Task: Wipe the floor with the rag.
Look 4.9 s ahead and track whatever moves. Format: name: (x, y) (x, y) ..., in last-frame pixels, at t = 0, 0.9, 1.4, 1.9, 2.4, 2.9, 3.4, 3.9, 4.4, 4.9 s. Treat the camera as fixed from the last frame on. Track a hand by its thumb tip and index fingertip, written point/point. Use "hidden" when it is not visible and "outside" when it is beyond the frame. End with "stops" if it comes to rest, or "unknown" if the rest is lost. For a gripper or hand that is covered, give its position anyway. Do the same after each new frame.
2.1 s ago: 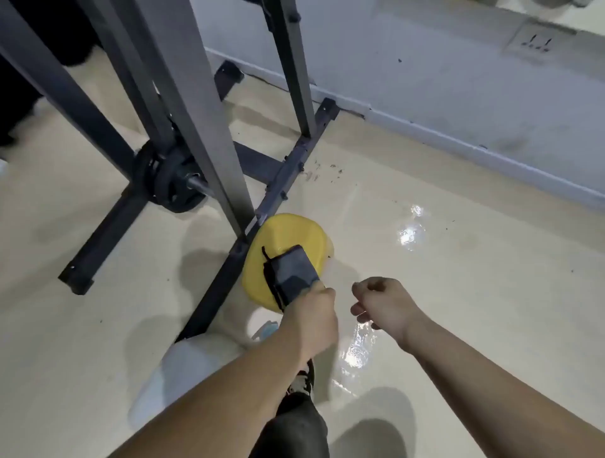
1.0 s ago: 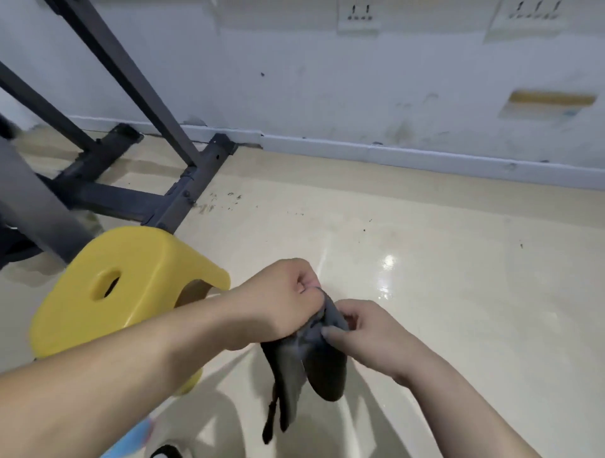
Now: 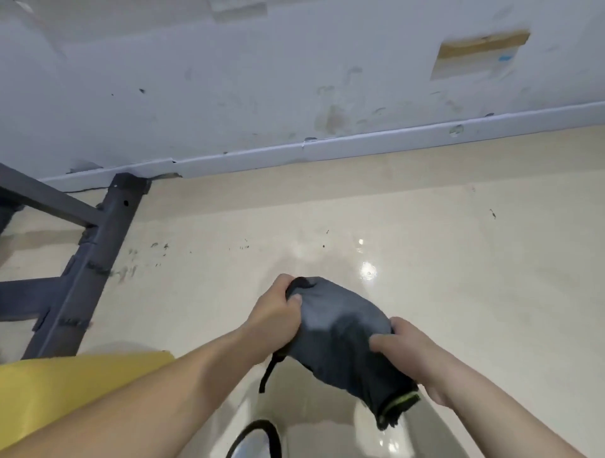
dark gray rag with green lining: (342, 340) (313, 264) (287, 231) (267, 258) (269, 223) (227, 239) (279, 209) (272, 297) (339, 243) (335, 205)
left hand: (294, 293)/(305, 286) (247, 277)/(242, 231) (246, 278)/(239, 230) (231, 272)/(228, 229) (217, 268)/(199, 230) (217, 269)/(202, 238) (217, 269)/(199, 230) (214, 270)/(204, 235) (274, 264)/(262, 217) (275, 262)/(264, 216)
right hand: (374, 347)/(374, 346) (303, 277)/(305, 247) (264, 236)/(283, 214) (259, 280)/(256, 252) (249, 220)/(272, 208) (219, 260)/(215, 244) (265, 217)/(277, 199) (258, 319)/(260, 297) (321, 249)/(336, 227) (313, 204)/(333, 191)

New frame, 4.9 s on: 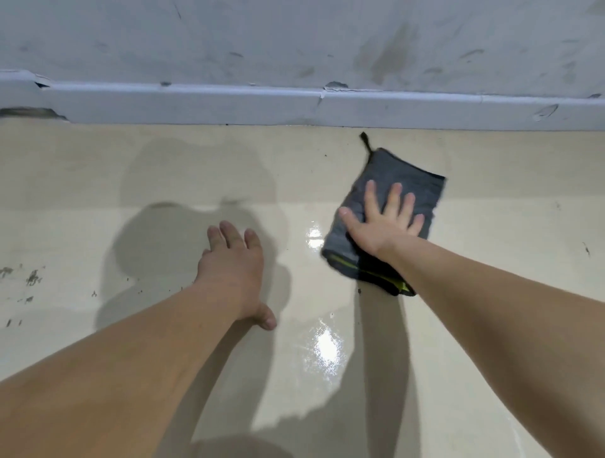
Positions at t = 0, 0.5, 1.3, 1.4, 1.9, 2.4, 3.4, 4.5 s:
dark gray rag with green lining: (386, 220) (357, 257) (359, 293) (383, 297) (514, 325) (581, 281) (557, 254) outside
left hand: (275, 323)/(248, 224) (277, 329)/(251, 227) (274, 322)/(249, 222) (277, 325)/(250, 224) (463, 335)/(442, 311) (484, 313)/(409, 245) (486, 312)/(402, 239) (557, 286)/(527, 260)
right hand: (339, 210)/(366, 185) (332, 280)/(327, 229) (344, 331)/(326, 280) (374, 333)/(351, 283) (501, 361)/(470, 308) (546, 282)/(543, 241) (523, 259)/(522, 222) (584, 191)/(582, 172)

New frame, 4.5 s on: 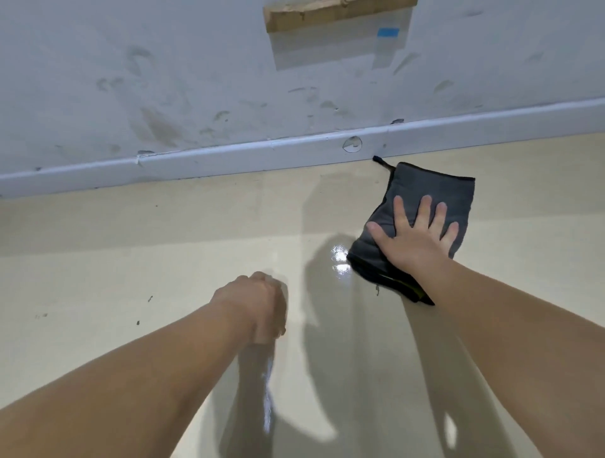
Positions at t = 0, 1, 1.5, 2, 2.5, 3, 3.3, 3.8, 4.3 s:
dark gray rag with green lining: (416, 231) (379, 341) (383, 330) (463, 264) (566, 336) (501, 287) outside outside (572, 275)
left hand: (282, 326)/(278, 297) (300, 344)/(292, 260) (300, 346)/(292, 260) (352, 323)/(345, 274) (467, 349)/(416, 264) (454, 345)/(420, 283) (545, 354)/(511, 305) outside (517, 337)/(492, 291)
right hand: (370, 223)/(397, 200) (345, 376)/(357, 305) (350, 368)/(352, 299) (426, 272)/(434, 229) (522, 342)/(538, 289) (469, 302)/(463, 251) outside outside (523, 263)/(546, 230)

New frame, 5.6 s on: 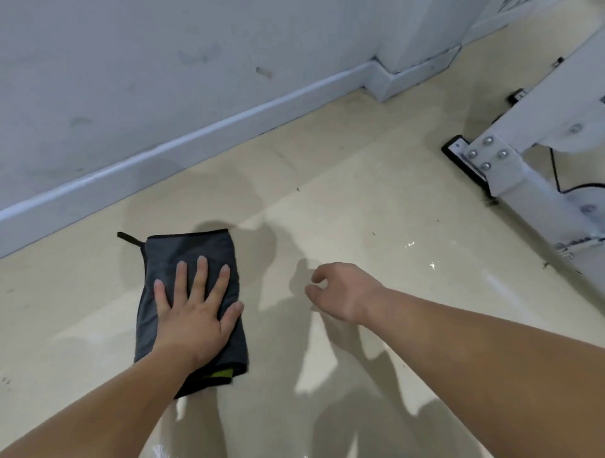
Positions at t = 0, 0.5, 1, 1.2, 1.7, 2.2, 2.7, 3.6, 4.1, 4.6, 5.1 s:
dark gray rag with green lining: (191, 310) (242, 264) (358, 295) (351, 281) (397, 219) (454, 277) (439, 261) (415, 174) (413, 274) (412, 315) (417, 321)
left hand: (238, 300)/(222, 265) (284, 256)/(269, 226) (387, 310)/(391, 275) (372, 292)/(371, 257) (423, 219)/(410, 197) (390, 259)/(398, 225) (361, 264)/(327, 200) (352, 261)/(320, 200) (357, 255)/(339, 201) (398, 322)/(401, 283) (436, 326)/(421, 291)
right hand: (311, 285)/(315, 284) (357, 294)/(360, 277) (421, 284)/(410, 259) (416, 272)/(408, 249) (475, 250)/(466, 239) (430, 277)/(438, 252) (403, 261)/(413, 230) (396, 175)/(397, 158) (393, 293)/(387, 262) (437, 326)/(440, 301) (474, 338)/(465, 309)

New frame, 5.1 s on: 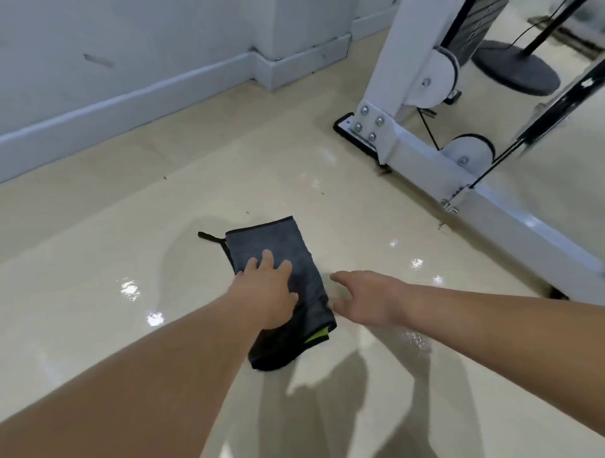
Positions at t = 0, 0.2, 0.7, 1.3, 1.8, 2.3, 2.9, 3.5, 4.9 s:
dark gray rag with green lining: (279, 291) (283, 287) (410, 259) (375, 288) (390, 269) (402, 255) (386, 337) (306, 408) outside
left hand: (294, 293)/(286, 260) (301, 292)/(285, 259) (432, 271)/(420, 243) (396, 304)/(384, 269) (377, 275)/(367, 246) (381, 342)/(365, 311) (344, 447)/(340, 385) (325, 431)/(305, 381) outside/(217, 425)
right hand: (328, 297)/(332, 272) (372, 290)/(364, 269) (472, 299)/(462, 287) (416, 310)/(412, 276) (375, 275)/(396, 247) (382, 268)/(392, 238) (350, 380)/(367, 324) (340, 396)/(332, 361) outside/(255, 437)

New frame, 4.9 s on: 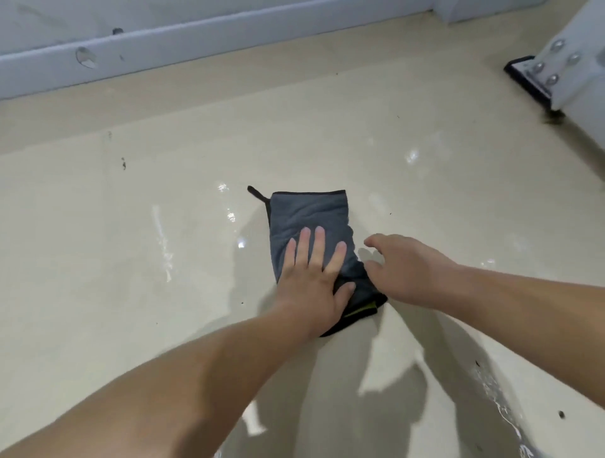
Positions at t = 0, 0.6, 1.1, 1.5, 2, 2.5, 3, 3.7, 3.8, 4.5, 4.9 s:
dark gray rag with green lining: (320, 260) (274, 246) (190, 329) (153, 265) (173, 326) (52, 358) (149, 307) (127, 405) (124, 404) (102, 343) outside
left hand: (351, 282)/(340, 240) (290, 267)/(293, 228) (220, 350)/(216, 311) (177, 258)/(160, 226) (206, 339)/(198, 300) (82, 357)/(71, 317) (180, 314)/(177, 278) (151, 447)/(148, 394) (159, 428)/(146, 399) (128, 345)/(124, 294) (5, 396)/outside
right hand: (371, 258)/(372, 251) (313, 247)/(321, 237) (224, 249)/(224, 253) (234, 263)/(235, 267) (235, 294)/(233, 277) (138, 306)/(147, 291) (206, 280)/(217, 279) (212, 331)/(208, 316) (206, 337)/(193, 302) (139, 354)/(142, 328) (43, 378)/(41, 358)

